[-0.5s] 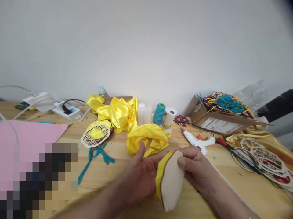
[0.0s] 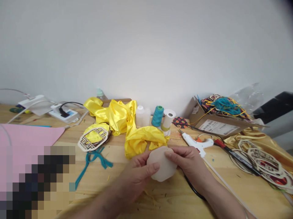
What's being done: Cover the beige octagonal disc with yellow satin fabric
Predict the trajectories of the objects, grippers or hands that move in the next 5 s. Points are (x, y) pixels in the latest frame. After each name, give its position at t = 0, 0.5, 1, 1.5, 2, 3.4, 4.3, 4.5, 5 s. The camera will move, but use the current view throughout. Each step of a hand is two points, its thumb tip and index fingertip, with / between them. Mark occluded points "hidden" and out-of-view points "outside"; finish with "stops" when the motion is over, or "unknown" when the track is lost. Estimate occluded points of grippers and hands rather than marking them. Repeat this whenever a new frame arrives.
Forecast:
left hand: (161, 161)/(168, 151) (163, 162)/(167, 151) (160, 161)/(165, 153) (159, 160)/(163, 157) (159, 159)/(162, 156) (159, 161)/(162, 159) (150, 145)/(157, 151) (146, 139)/(164, 151) (163, 165)/(166, 153)
right hand: (166, 152)/(160, 156) (165, 155)/(160, 157) (165, 155)/(160, 150) (165, 155)/(159, 153) (165, 157)/(159, 156) (164, 159)/(156, 153) (165, 156)/(160, 157) stops

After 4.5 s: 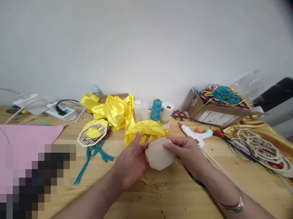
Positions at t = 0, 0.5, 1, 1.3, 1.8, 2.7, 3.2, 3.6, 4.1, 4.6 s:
left hand: (144, 132)/(162, 142) (162, 156)/(165, 144) (161, 155)/(161, 139) (160, 156)/(160, 138) (158, 149)/(160, 139) (149, 138)/(160, 138) (163, 159)/(167, 149) (162, 156)/(166, 146) (161, 154)/(164, 145) (160, 153)/(165, 147)

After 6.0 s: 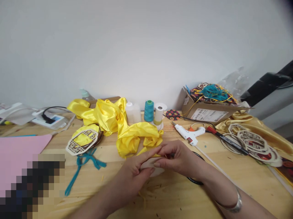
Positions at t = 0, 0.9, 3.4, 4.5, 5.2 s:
beige octagonal disc with yellow satin backing: (152, 166) (156, 173) (154, 167) (154, 155) (155, 155)
left hand: (155, 166)/(163, 146) (156, 174)/(155, 144) (147, 153)/(150, 140) (148, 149)/(151, 143) (152, 158)/(149, 145)
right hand: (154, 164)/(157, 168) (153, 179)/(151, 173) (155, 154)/(158, 162) (157, 145)/(154, 147) (156, 145)/(157, 149)

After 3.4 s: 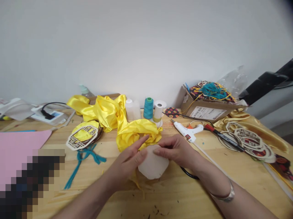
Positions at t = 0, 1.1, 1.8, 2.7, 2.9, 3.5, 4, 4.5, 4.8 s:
beige octagonal disc with yellow satin backing: (153, 162) (153, 150) (154, 151) (154, 152) (154, 152) (154, 152) (153, 152) (151, 194) (150, 169)
left hand: (147, 148)/(150, 136) (147, 144)/(150, 139) (151, 153)/(148, 141) (152, 152)/(149, 143) (152, 153)/(149, 144) (151, 153)/(149, 145) (145, 141)/(152, 143) (132, 135)/(154, 143) (135, 139)/(160, 151)
right hand: (154, 150)/(157, 157) (156, 141)/(153, 143) (155, 141)/(156, 145) (156, 141)/(160, 147) (155, 142)/(160, 148) (156, 142)/(160, 149) (155, 142)/(161, 148) (155, 172)/(164, 177) (151, 158)/(158, 166)

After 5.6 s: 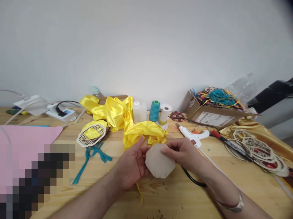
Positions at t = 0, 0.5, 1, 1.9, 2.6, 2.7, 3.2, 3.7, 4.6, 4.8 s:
beige octagonal disc with yellow satin backing: (160, 161) (161, 173) (161, 199) (164, 164) (161, 163) (160, 164) (160, 163) (159, 162) (160, 165) (160, 165)
left hand: (146, 138)/(161, 147) (147, 140)/(161, 159) (153, 144)/(175, 166) (153, 145)/(164, 151) (164, 165)/(163, 152) (164, 168)/(164, 155) (164, 162)/(165, 160) (164, 161)/(164, 162) (163, 164)/(162, 159) (161, 165)/(161, 159)
right hand: (161, 149)/(167, 157) (163, 158)/(168, 165) (164, 183)/(167, 190) (163, 153)/(168, 161) (162, 152)/(166, 160) (161, 153)/(166, 162) (161, 154)/(169, 162) (161, 154)/(168, 163) (161, 156)/(174, 163) (161, 158)/(175, 164)

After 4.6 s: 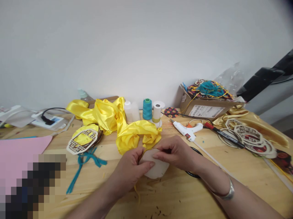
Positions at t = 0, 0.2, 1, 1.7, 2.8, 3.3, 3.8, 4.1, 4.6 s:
beige octagonal disc with yellow satin backing: (154, 164) (154, 164) (154, 153) (147, 155) (148, 152) (147, 153) (152, 159) stops
left hand: (156, 162)/(156, 157) (155, 164)/(155, 157) (148, 150)/(153, 145) (152, 154)/(153, 140) (149, 149)/(149, 137) (150, 150)/(152, 140) (155, 159)/(159, 149) (155, 159)/(159, 147) (154, 159)/(158, 145)
right hand: (154, 155)/(168, 160) (155, 156)/(169, 161) (156, 142)/(157, 150) (150, 144)/(153, 153) (152, 143)/(157, 153) (152, 144)/(154, 153) (152, 157)/(156, 158) (151, 156)/(161, 161) (151, 151)/(159, 159)

